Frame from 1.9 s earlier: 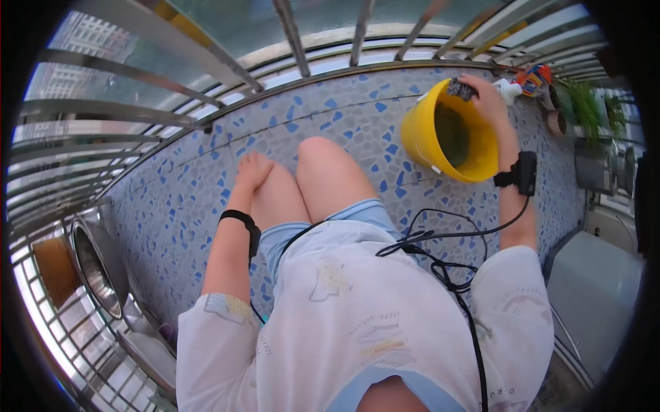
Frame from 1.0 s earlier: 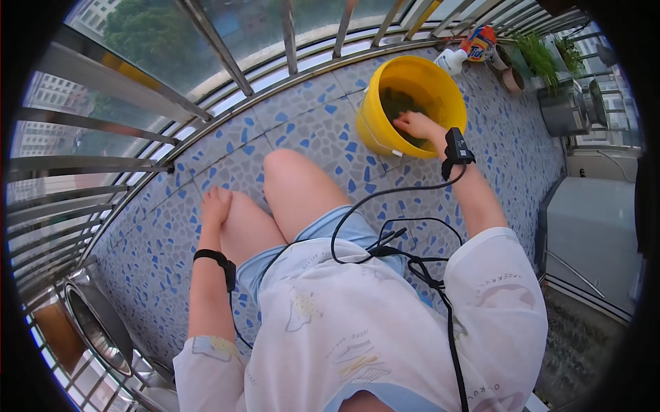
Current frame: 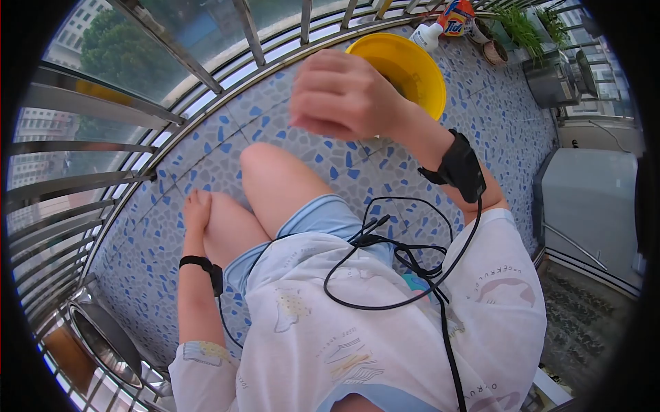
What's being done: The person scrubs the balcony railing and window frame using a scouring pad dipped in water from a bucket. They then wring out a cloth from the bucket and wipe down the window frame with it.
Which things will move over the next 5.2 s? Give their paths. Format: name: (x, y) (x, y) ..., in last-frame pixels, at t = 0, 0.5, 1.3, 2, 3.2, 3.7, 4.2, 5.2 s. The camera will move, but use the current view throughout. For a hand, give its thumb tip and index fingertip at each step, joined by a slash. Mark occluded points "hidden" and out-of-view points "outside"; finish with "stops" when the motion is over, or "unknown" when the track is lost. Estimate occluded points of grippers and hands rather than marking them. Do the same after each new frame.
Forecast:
steel wool scouring pad: hidden hidden hidden hidden (376, 96) hidden hidden (419, 132)
yellow plastic bucket: (402, 78) (402, 78) (402, 78) (402, 78) (402, 78) (402, 78) (402, 78) (399, 112)
right hand: (294, 113)/(300, 104) (288, 165)/(297, 144) (382, 102)/(381, 86) (376, 136)/(371, 127) (372, 97)/(376, 97) (370, 129)/(364, 113) (383, 123)/(379, 106) (419, 140)/(415, 125)

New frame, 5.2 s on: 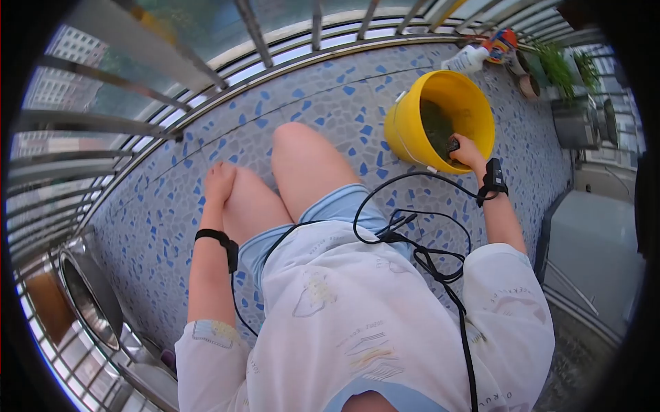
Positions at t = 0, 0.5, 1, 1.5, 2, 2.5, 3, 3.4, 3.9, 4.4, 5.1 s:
steel wool scouring pad: (453, 145) (477, 194) (490, 176) (527, 93) hidden hidden hidden hidden hidden hidden hidden
yellow plastic bucket: (440, 122) (470, 176) stops
left hand: (233, 165)/(222, 159) (237, 165)/(223, 159) (233, 164)/(222, 150) (207, 131)/(197, 110) (226, 113)/(216, 80) (277, 65)/(275, 28) (255, 55)/(252, 25) (317, 45)/(322, 13) (338, 45)/(342, 20) (349, 47)/(354, 23) (364, 45)/(369, 20)
right hand: (452, 153)/(450, 138) (475, 200)/(476, 186) (487, 185)/(491, 168) (526, 108)/(536, 79) unknown

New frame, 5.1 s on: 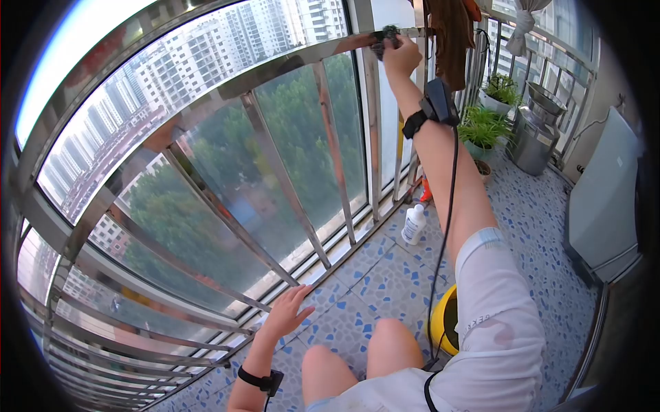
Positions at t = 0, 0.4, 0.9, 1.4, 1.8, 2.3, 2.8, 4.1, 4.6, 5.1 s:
steel wool scouring pad: (386, 40) (343, 57) (372, 41) (299, 75) (343, 37) (268, 69) hidden (70, 250) (68, 250) (107, 194)
left hand: (313, 306)/(309, 285) (333, 311)/(330, 287) (319, 317)/(314, 294) (313, 322)/(309, 301) (298, 326)/(293, 307) (303, 330)/(299, 313) (290, 349)/(283, 332) (218, 411)/(212, 399) (222, 393)/(218, 380) (218, 394)/(219, 380)
right hand: (386, 35)/(397, 31) (341, 55)/(352, 48) (361, 48)/(370, 14) (273, 44)/(288, 41) outside/(344, 8) (245, 53)/(273, 52) (133, 132)/(165, 117) (51, 257)/(72, 230) (49, 255)/(66, 226) (79, 190)/(108, 156)

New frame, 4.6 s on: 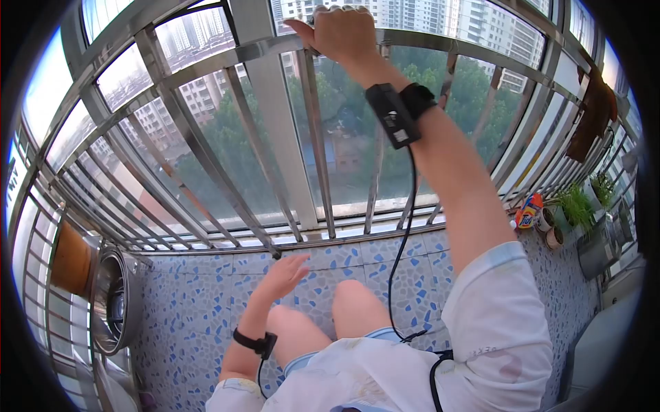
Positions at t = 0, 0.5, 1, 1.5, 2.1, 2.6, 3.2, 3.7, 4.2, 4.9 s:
steel wool scouring pad: (316, 36) (392, 38) (421, 41) (446, 44) (504, 59) (461, 44) hidden hidden hidden hidden
left hand: (305, 266)/(305, 253) (301, 265)/(305, 253) (295, 279)/(297, 266) (329, 258)/(330, 247) (335, 258)/(331, 248) (321, 262)/(320, 251) (257, 289)/(263, 276) (234, 294)/(243, 283) (230, 302)/(245, 290) (227, 312)/(243, 301)
right hand: (292, 20)/(328, 22) (377, 15)/(408, 20) (205, 44)/(230, 46) (449, 23)/(454, 31) (507, 41)/(505, 36) (457, 21)/(459, 22) (193, 44)/(227, 41) (165, 65)/(193, 60) (139, 77)/(167, 70) (137, 72)/(175, 62)

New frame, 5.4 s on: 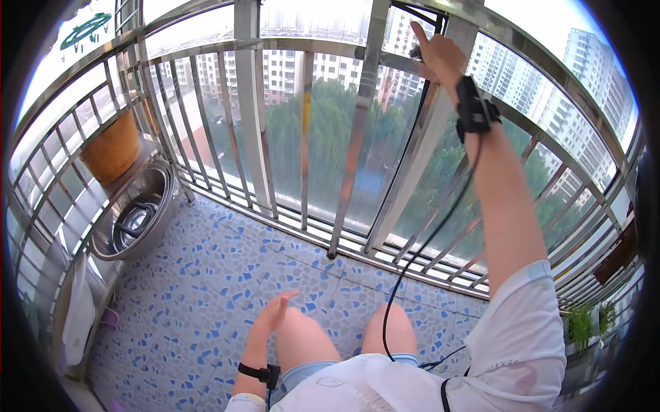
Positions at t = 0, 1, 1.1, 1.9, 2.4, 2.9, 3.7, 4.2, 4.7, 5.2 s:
steel wool scouring pad: (417, 51) (365, 79) hidden hidden hidden hidden hidden hidden (327, 236) (389, 247)
left hand: (285, 294)/(297, 289) (291, 292)/(297, 288) (291, 293)/(297, 290) (308, 299)/(311, 292) (313, 296)/(315, 292) (305, 304)/(305, 299) (310, 306)/(301, 300) stops
right hand: (408, 24)/(430, 48) (352, 100)/(342, 86) (360, 71)/(348, 56) (362, 108)/(346, 99) (358, 104)/(348, 87) (338, 227)/(327, 219) (345, 142)/(336, 132) (334, 230)/(323, 222) (330, 249)/(326, 245) (392, 259)/(386, 255)

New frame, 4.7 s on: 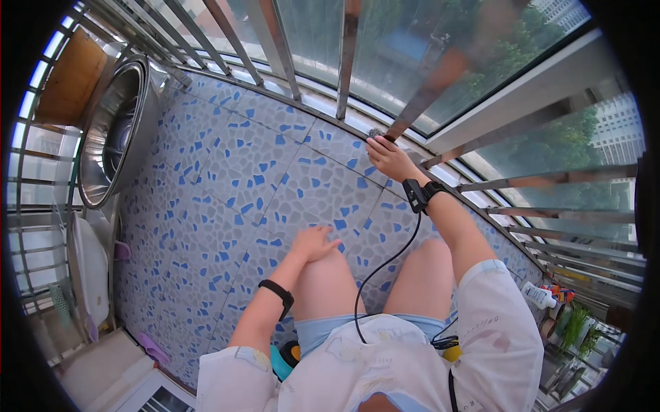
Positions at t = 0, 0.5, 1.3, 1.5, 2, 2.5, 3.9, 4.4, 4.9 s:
steel wool scouring pad: (375, 136) (471, 193) (548, 245) (556, 250) (574, 256) (582, 338) hidden hidden hidden
left hand: (339, 240)/(330, 225) (338, 243)/(329, 225) (448, 254)/(454, 220) (454, 260)/(463, 222) (483, 261)/(518, 224) unknown
right hand: (379, 156)/(372, 149) (469, 211)/(464, 205) (545, 249)/(547, 244) (552, 254)/(555, 249) (567, 259)/(571, 255) (580, 339)/(585, 336) (460, 365)/(460, 362) (465, 367)/(469, 361) (483, 363)/(477, 359)

